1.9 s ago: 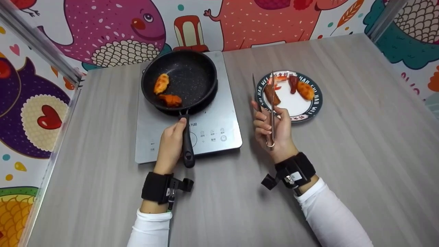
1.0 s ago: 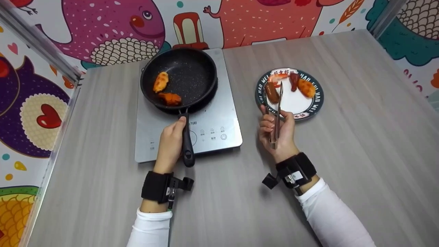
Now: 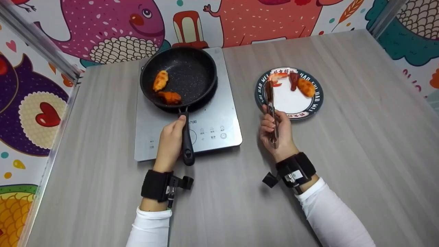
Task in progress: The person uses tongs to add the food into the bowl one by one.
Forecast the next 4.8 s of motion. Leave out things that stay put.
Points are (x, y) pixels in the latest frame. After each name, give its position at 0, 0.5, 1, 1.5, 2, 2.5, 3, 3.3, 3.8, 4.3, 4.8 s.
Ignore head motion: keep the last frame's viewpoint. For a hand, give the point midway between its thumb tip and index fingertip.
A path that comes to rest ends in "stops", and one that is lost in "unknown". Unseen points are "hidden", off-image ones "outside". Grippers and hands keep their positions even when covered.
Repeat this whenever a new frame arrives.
metal tongs: (272, 113) (269, 113) (265, 111) (254, 112) (238, 114) (227, 104) (215, 97) (210, 86) (200, 74) (191, 80) (184, 78)
light brown sausage: (269, 91) (265, 89) (260, 82) (247, 77) (229, 76) (216, 67) (201, 60) (196, 51) (181, 52) (174, 65) (168, 67)
right hand: (268, 112) (265, 112) (261, 109) (249, 109) (234, 112) (224, 104) (212, 98) (207, 92) (201, 85) (194, 88) (187, 87)

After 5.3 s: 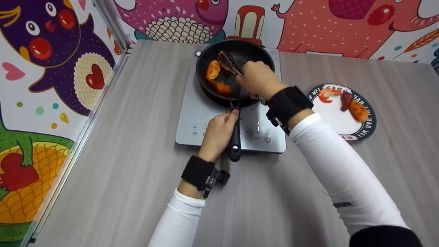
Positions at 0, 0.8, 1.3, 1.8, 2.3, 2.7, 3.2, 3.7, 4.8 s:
metal tongs: (240, 73) (241, 75) (244, 72) (249, 84) (261, 100) (273, 104) (288, 106) (305, 101) (334, 110)
right hand: (240, 83) (243, 84) (245, 85) (246, 89) (258, 99) (270, 108) (286, 109) (300, 106) (330, 105)

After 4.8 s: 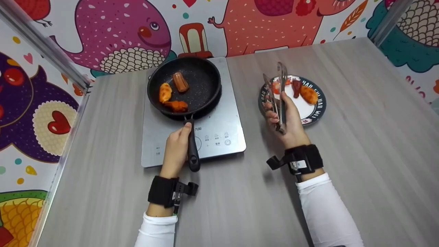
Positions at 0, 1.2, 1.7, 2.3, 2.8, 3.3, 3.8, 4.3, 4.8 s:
metal tongs: (279, 100) (294, 106) (294, 105) (293, 105) (291, 105) (280, 99) (281, 99) (305, 93) (315, 102)
right hand: (274, 97) (292, 100) (292, 99) (292, 102) (290, 102) (279, 95) (280, 96) (300, 96) (311, 105)

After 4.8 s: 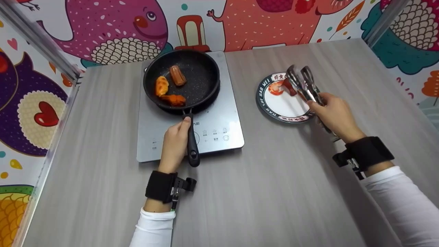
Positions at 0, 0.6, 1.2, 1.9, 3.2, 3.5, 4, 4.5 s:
metal tongs: (313, 99) (306, 98) (306, 97) (308, 94) (234, 72) (225, 77) (217, 80) (212, 77)
dark red meat piece: (289, 87) (289, 87) (291, 85) (292, 84) (214, 63) (206, 68) (200, 73) (197, 71)
right hand: (310, 103) (308, 106) (308, 105) (307, 100) (234, 79) (224, 82) (217, 86) (213, 83)

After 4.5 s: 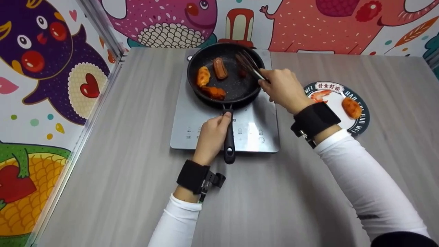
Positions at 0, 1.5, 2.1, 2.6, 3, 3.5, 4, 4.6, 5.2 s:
metal tongs: (259, 76) (246, 69) (245, 68) (254, 70) (271, 78) (292, 104) (305, 115) (328, 116) (372, 122)
dark red meat piece: (242, 67) (232, 65) stops
right hand: (258, 82) (246, 76) (246, 77) (254, 76) (270, 83) (293, 105) (306, 119) (326, 118) (369, 123)

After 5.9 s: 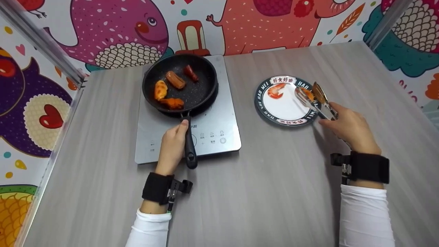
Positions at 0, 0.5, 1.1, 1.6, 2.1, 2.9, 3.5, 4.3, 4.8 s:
metal tongs: (324, 110) (320, 111) (318, 110) (317, 109) (308, 107) (275, 105) (243, 113) (234, 116) (231, 114)
orange grilled chicken wing: (305, 96) (305, 96) (301, 94) (298, 89) (288, 84) (249, 81) (216, 91) (207, 95) (202, 92)
right hand: (323, 114) (321, 116) (318, 118) (316, 114) (309, 111) (275, 112) (248, 122) (238, 124) (234, 120)

